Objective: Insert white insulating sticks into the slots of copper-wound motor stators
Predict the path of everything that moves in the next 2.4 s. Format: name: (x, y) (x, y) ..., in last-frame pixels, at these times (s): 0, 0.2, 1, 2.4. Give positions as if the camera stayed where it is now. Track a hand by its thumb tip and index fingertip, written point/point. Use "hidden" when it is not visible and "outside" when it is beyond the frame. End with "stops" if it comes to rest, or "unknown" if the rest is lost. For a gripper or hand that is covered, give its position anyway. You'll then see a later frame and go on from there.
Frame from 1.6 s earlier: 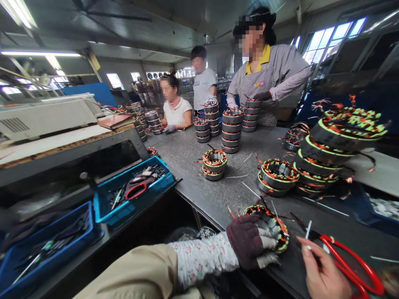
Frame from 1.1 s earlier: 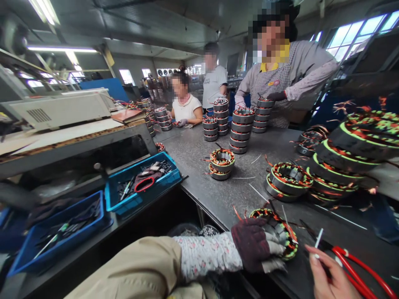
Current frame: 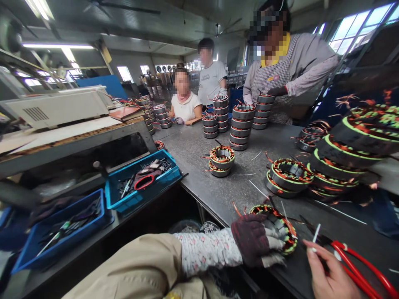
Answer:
white plastic stick: (316, 234) (317, 235) (306, 263) (286, 251)
left hand: (285, 268)/(281, 247) (284, 268)/(281, 247) (279, 260)/(288, 233) (284, 252)/(290, 243)
right hand: (309, 253)/(305, 246) (308, 253)/(305, 246) outside (290, 252)/(289, 265)

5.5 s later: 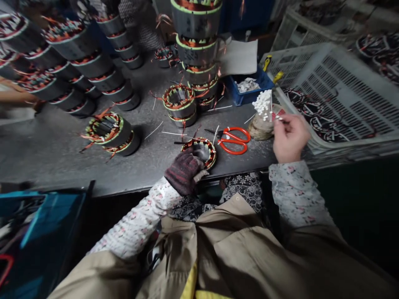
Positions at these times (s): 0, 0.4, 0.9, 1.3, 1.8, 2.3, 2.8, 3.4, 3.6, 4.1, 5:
copper-wound motor stator: (199, 154) (196, 153) (195, 154) stops
white plastic stick: (216, 135) (210, 130) (209, 129) stops
white plastic stick: (276, 116) (272, 138) (229, 159) (223, 167) (216, 176) (215, 176) (223, 186) (217, 177) (204, 165) (215, 168) (204, 167)
left hand: (208, 170)/(203, 168) (209, 168)/(203, 165) (207, 169)/(202, 150) (208, 168)/(202, 148) (208, 167)/(203, 149) (208, 168)/(202, 148) (206, 168)/(200, 148) (206, 168)/(199, 147) (206, 168)/(197, 148) (202, 163)/(206, 158) (204, 165)/(208, 158)
right hand: (276, 120)/(276, 119) (277, 139)/(275, 135) (238, 185)/(232, 182) unknown

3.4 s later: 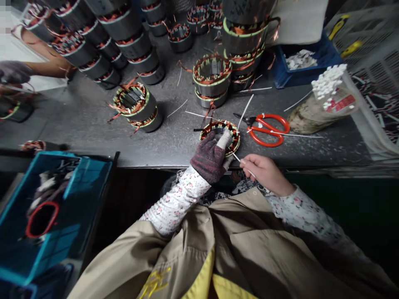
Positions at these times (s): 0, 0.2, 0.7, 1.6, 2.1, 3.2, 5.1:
red-handled scissors: (263, 128) (263, 128) (263, 128) (263, 128) (263, 128) (263, 128) (267, 151)
white plastic stick: (245, 112) (240, 110) (244, 110) (242, 110) (247, 111) (239, 114) (225, 116)
white plastic stick: (244, 167) (231, 152) (245, 157) (233, 154) (243, 155) (374, 121) hidden
left hand: (232, 156)/(231, 130) (232, 156)/(229, 131) (229, 150)/(234, 144) (232, 152)/(236, 145) (235, 155)/(227, 154) (231, 154)/(228, 149) (225, 164)/(218, 153)
right hand: (233, 155)/(239, 166) (230, 151)/(237, 161) (241, 152)/(236, 155) (241, 154)/(244, 167) (257, 143)/(260, 161) (382, 115)/(370, 120) (260, 154)/(256, 141)

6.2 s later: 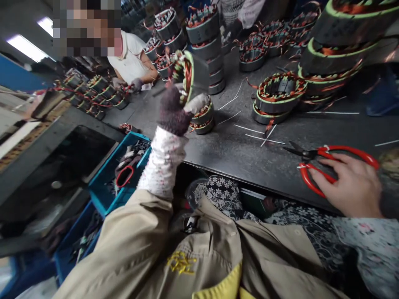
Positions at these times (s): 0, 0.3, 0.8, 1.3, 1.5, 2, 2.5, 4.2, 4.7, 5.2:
copper-wound motor stator: (212, 107) (199, 94) (192, 96) stops
copper-wound motor stator: (280, 92) (280, 92) (277, 88) (274, 152) (276, 156) (272, 154) (276, 154) hidden (274, 154) (274, 154)
red-handled scissors: (324, 162) (327, 161) (324, 162) (333, 159) (329, 160) (338, 161) stops
white plastic stick: hidden hidden hidden hidden hidden hidden outside (297, 186) (292, 187) (292, 186)
right hand: (311, 168)/(320, 160) (312, 167)/(319, 162) (314, 167)/(316, 163) (319, 165)/(321, 162) (319, 163)/(321, 160) (303, 158)/(296, 159) outside (303, 181)/(295, 176) (262, 158)/(252, 142) (295, 196)/(295, 184)

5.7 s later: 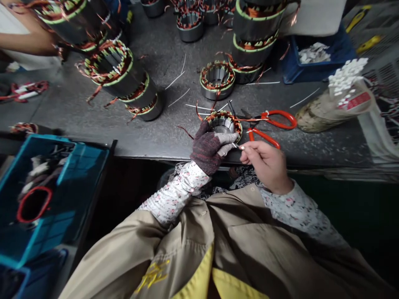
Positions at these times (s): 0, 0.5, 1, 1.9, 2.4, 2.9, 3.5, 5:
copper-wound motor stator: (223, 129) (223, 129) (224, 129) (231, 132) (236, 133) (225, 133) stops
white plastic stick: (238, 147) (236, 147) (239, 149) (254, 120) (265, 116) (250, 108) stops
white plastic stick: hidden hidden hidden hidden (346, 98) (295, 120) (239, 145) (248, 149)
left hand: (229, 142)/(236, 137) (232, 145)/(238, 139) (234, 146)/(230, 119) (218, 148)/(221, 145) (231, 154)/(226, 148) (237, 152)/(233, 137) (237, 151)/(234, 122) (234, 146)/(234, 141)
right hand: (244, 147)/(238, 152) (234, 146)/(241, 152) (262, 153)/(259, 168) (229, 151)/(230, 150) (340, 103)/(346, 105) unknown

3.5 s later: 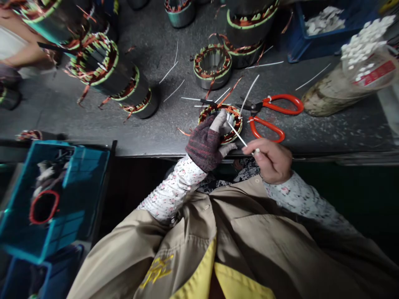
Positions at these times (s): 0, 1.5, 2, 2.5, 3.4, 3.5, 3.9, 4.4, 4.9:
copper-wound motor stator: (222, 124) (221, 123) (225, 124) (233, 123) (227, 122) stops
white plastic stick: (249, 93) (250, 93) (240, 85) (267, 85) (240, 78) (240, 78) (241, 77) stops
white plastic stick: (238, 136) (246, 140) (237, 117) (267, 93) (250, 88) (252, 88) (253, 87) (256, 85) (256, 85)
white plastic stick: hidden hidden hidden hidden hidden (282, 119) (249, 150) (238, 139) (243, 136)
left hand: (236, 143)/(230, 111) (233, 138)/(233, 132) (245, 144)/(248, 137) (225, 140)/(227, 135) (239, 144)/(231, 139) (238, 144)/(231, 139) (237, 143)/(230, 139) (235, 141)/(236, 125) (238, 136)/(241, 132)
right hand: (255, 154)/(247, 158) (253, 148)/(247, 158) (255, 93)/(250, 115) (243, 146)/(231, 138) unknown

